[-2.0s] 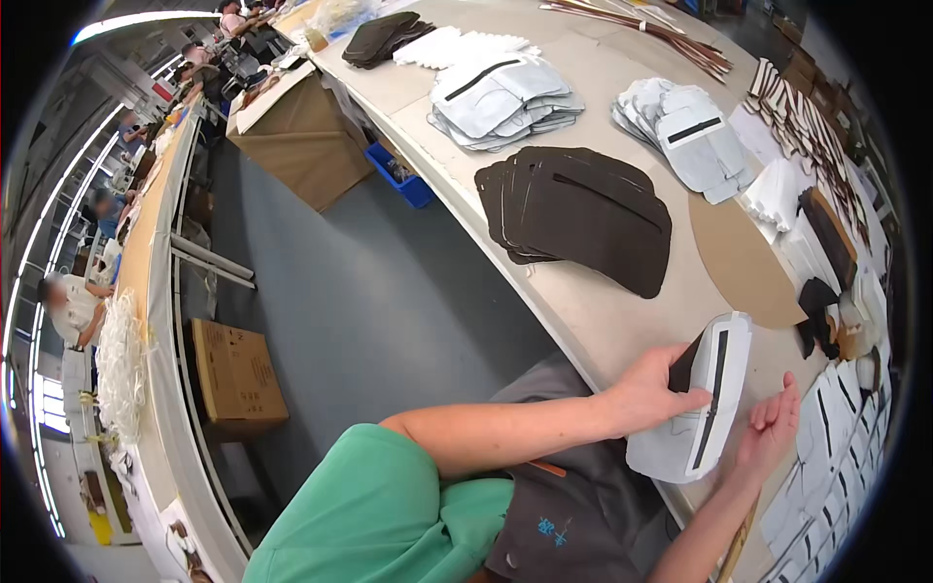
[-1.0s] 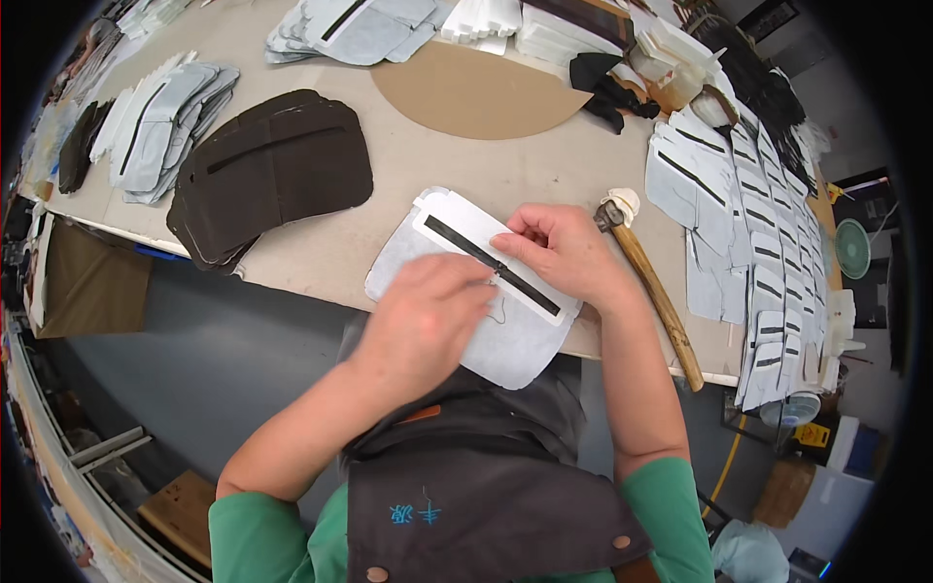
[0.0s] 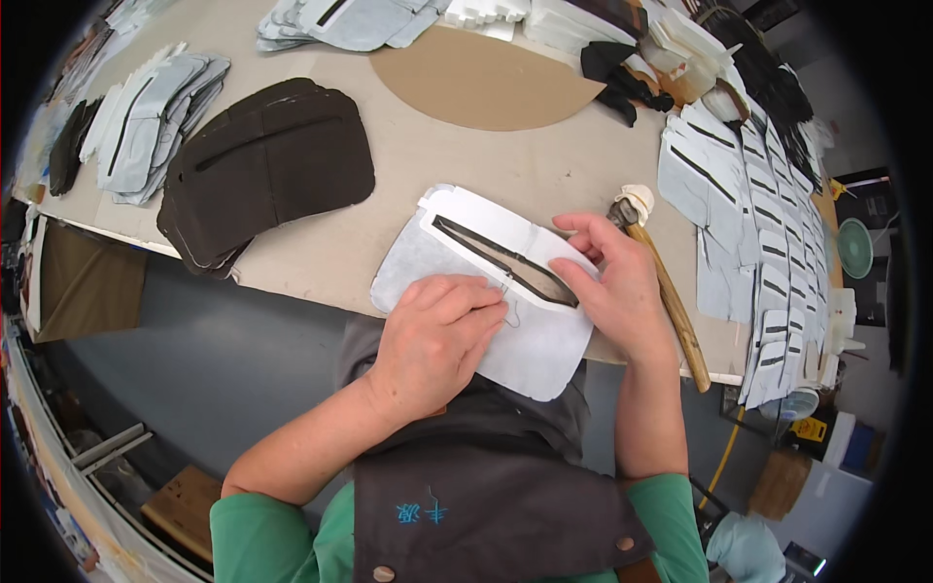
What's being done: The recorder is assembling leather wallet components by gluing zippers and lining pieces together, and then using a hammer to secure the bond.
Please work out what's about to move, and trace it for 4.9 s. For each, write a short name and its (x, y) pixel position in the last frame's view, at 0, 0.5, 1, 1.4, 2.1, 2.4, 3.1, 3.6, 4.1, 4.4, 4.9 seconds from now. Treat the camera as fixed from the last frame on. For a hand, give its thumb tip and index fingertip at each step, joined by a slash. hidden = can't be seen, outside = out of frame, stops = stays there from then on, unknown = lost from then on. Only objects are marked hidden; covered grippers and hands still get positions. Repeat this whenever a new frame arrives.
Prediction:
white-backed leather panel with zipper slot: (485, 291) (501, 298) (504, 303) (500, 303) (484, 304) (489, 304) (485, 305) (485, 306) (484, 303) (484, 301) (477, 307)
left hand: (489, 323)/(500, 308) (505, 356)/(520, 343) (480, 308)/(485, 258) (484, 305)/(480, 263) (421, 255)/(421, 223) (435, 249)/(443, 231) (407, 236)/(445, 224) (416, 244)/(423, 259) (392, 259)/(415, 274) (368, 263)/(404, 265) (438, 298)/(446, 243)
right hand: (558, 259)/(560, 222) (565, 244)/(565, 221) (523, 306)/(530, 271) (502, 305)/(510, 285) (479, 287)/(483, 286) (478, 286)/(486, 285) (473, 290)/(478, 285) (472, 287)/(477, 282) (476, 291)/(479, 281) (477, 290)/(482, 282) (470, 277)/(464, 274)

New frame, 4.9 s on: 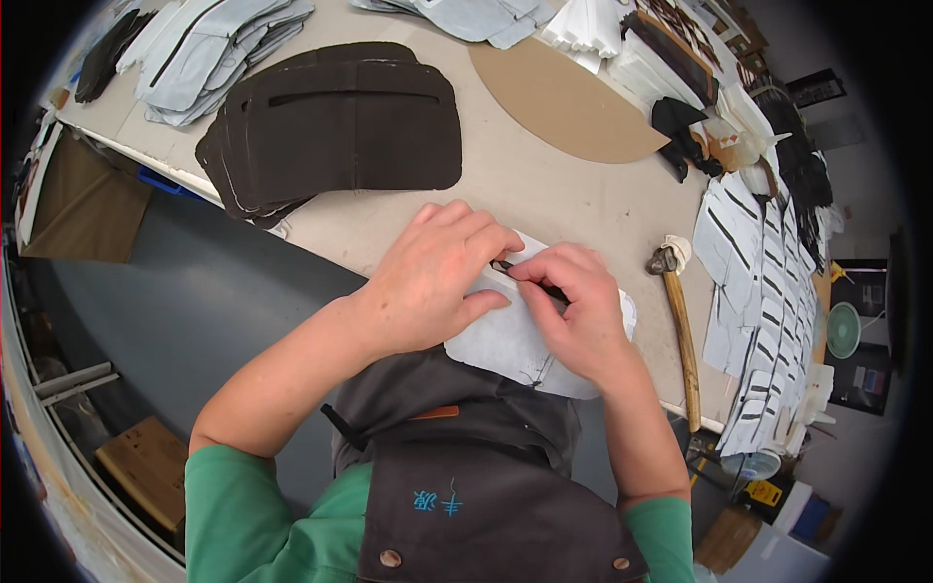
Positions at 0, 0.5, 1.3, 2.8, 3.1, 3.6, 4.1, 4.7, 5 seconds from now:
white-backed leather panel with zipper slot: (528, 318) (529, 315) (536, 319) (519, 309) (521, 307) (530, 307) (512, 299) stops
left hand: (490, 302)/(516, 251) (488, 300)/(492, 280) (519, 302)/(534, 287) (517, 305)/(538, 287) (513, 310)/(533, 292) (518, 316)/(545, 287) (547, 342)/(558, 321) stops
right hand: (524, 288)/(521, 284) (540, 303)/(529, 286) (554, 306)/(550, 295) (557, 316)/(551, 300) (556, 329)/(546, 303) (579, 346)/(577, 321) (601, 342)/(581, 336) (606, 336)/(593, 339) (603, 337)/(594, 340)

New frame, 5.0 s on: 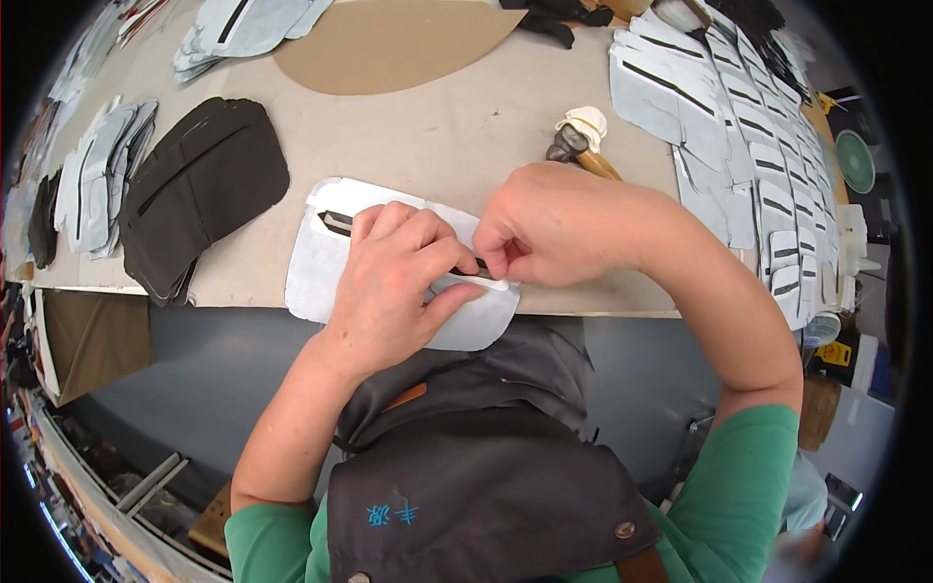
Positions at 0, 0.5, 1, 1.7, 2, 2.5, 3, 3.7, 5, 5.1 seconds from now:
left hand: (466, 294)/(467, 272) (460, 285)/(466, 276) (468, 282)/(473, 275) (469, 284)/(475, 271) (455, 289)/(474, 279) (442, 297)/(451, 277) (435, 301)/(464, 273) (431, 305)/(453, 271) (373, 282)/(371, 260) (381, 286)/(381, 259)
right hand: (529, 264)/(519, 272) (545, 285)/(526, 284) (546, 278)/(529, 287) (520, 286)/(507, 277) (533, 293)/(507, 289) (529, 294)/(480, 280) (544, 303)/(503, 288) (515, 273)/(515, 268) (429, 268)/(404, 222) (441, 268)/(419, 220)

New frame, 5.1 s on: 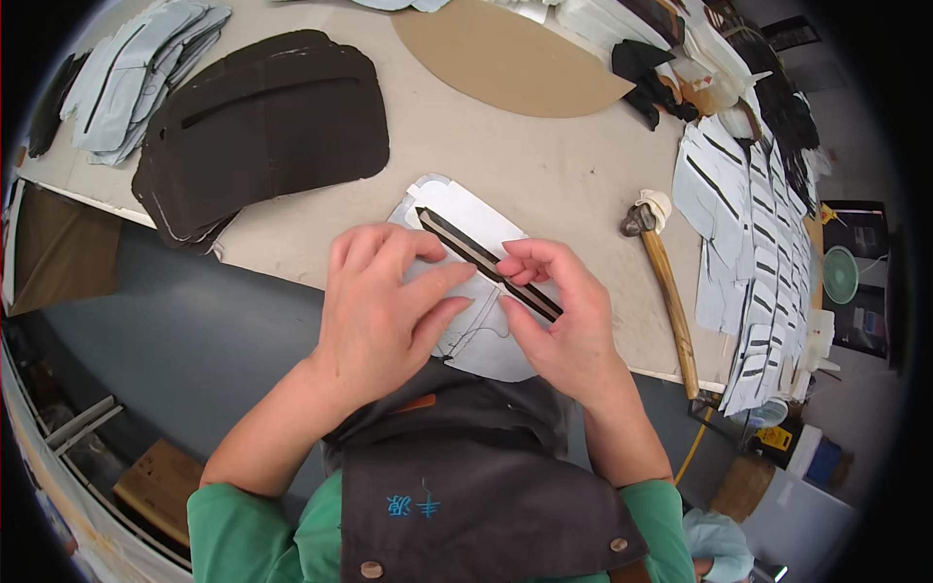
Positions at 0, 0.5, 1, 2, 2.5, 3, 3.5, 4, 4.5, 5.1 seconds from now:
white-backed leather panel with zipper slot: (474, 289) (464, 281) (465, 283) (507, 247) (552, 235) (538, 235) stops
left hand: (446, 298)/(459, 274) (469, 314)/(483, 297) (470, 314)/(484, 296) (385, 264)/(384, 221) (461, 252)/(464, 236) (464, 284)/(468, 243) (458, 268)/(465, 238) (452, 279)/(453, 248) (474, 278)/(503, 266) (473, 286)/(495, 263)
right hand: (507, 296)/(509, 248) (510, 313)/(502, 283) (506, 318)/(491, 295) (591, 221)/(587, 198) (615, 300)/(626, 283) (508, 289)/(518, 263) (498, 268)/(484, 248) (507, 289)/(517, 265) (538, 287)/(527, 273) (536, 304)/(509, 273)

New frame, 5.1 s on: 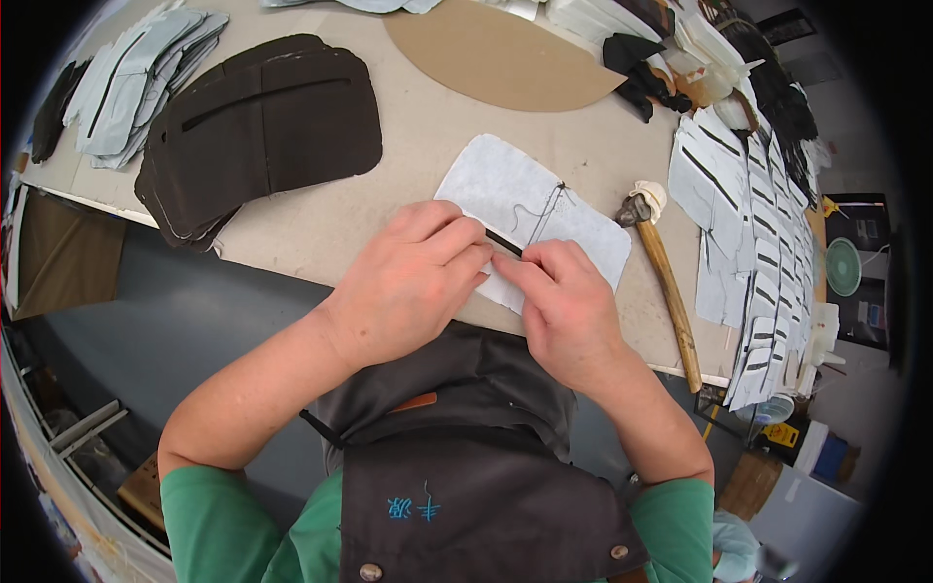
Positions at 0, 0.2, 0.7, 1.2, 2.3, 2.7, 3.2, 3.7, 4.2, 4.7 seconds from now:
left hand: (467, 279)/(488, 256) (454, 273)/(466, 245) (499, 297)/(513, 272) (496, 299)/(517, 278) (529, 330)/(557, 311) (485, 300)/(497, 292) (486, 303)/(499, 289) (486, 304)/(505, 286) (488, 307)/(499, 293) (478, 302)/(476, 297)
right hand: (532, 296)/(503, 266) (531, 296)/(510, 270) (536, 299)/(528, 282) (551, 314)/(534, 290) (581, 333)/(603, 292) (567, 319)/(579, 283) (530, 303)/(525, 259) (536, 317)/(521, 290) (532, 308)/(520, 272) (676, 282)/(693, 261)

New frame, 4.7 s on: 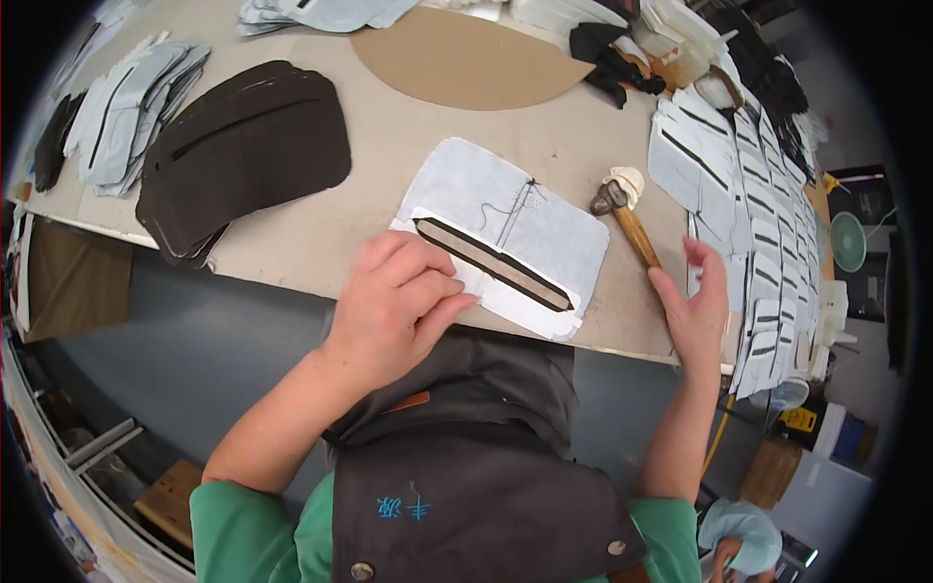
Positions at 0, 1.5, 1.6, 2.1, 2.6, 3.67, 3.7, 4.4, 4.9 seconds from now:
wooden-handled hammer with cloth-wrapped head: (649, 259) (571, 319) (573, 313) (585, 309) (631, 258) (631, 257) (631, 257) (631, 257) (634, 240)
left hand: (458, 301)/(453, 296) (412, 257)/(425, 237) (412, 255)/(423, 236) (477, 262)/(485, 248) (496, 262)/(495, 252) (484, 249)/(491, 243) (486, 251)/(491, 245) (478, 239)/(481, 238) (447, 245)/(458, 227)
right hand: (667, 271)/(683, 248) (570, 344)/(588, 347) (574, 339)/(596, 347) (583, 332)/(596, 336) (620, 283)/(626, 286) (522, 262)/(523, 254) (521, 262)/(522, 256) (514, 261)/(521, 258) (625, 252)/(643, 243)

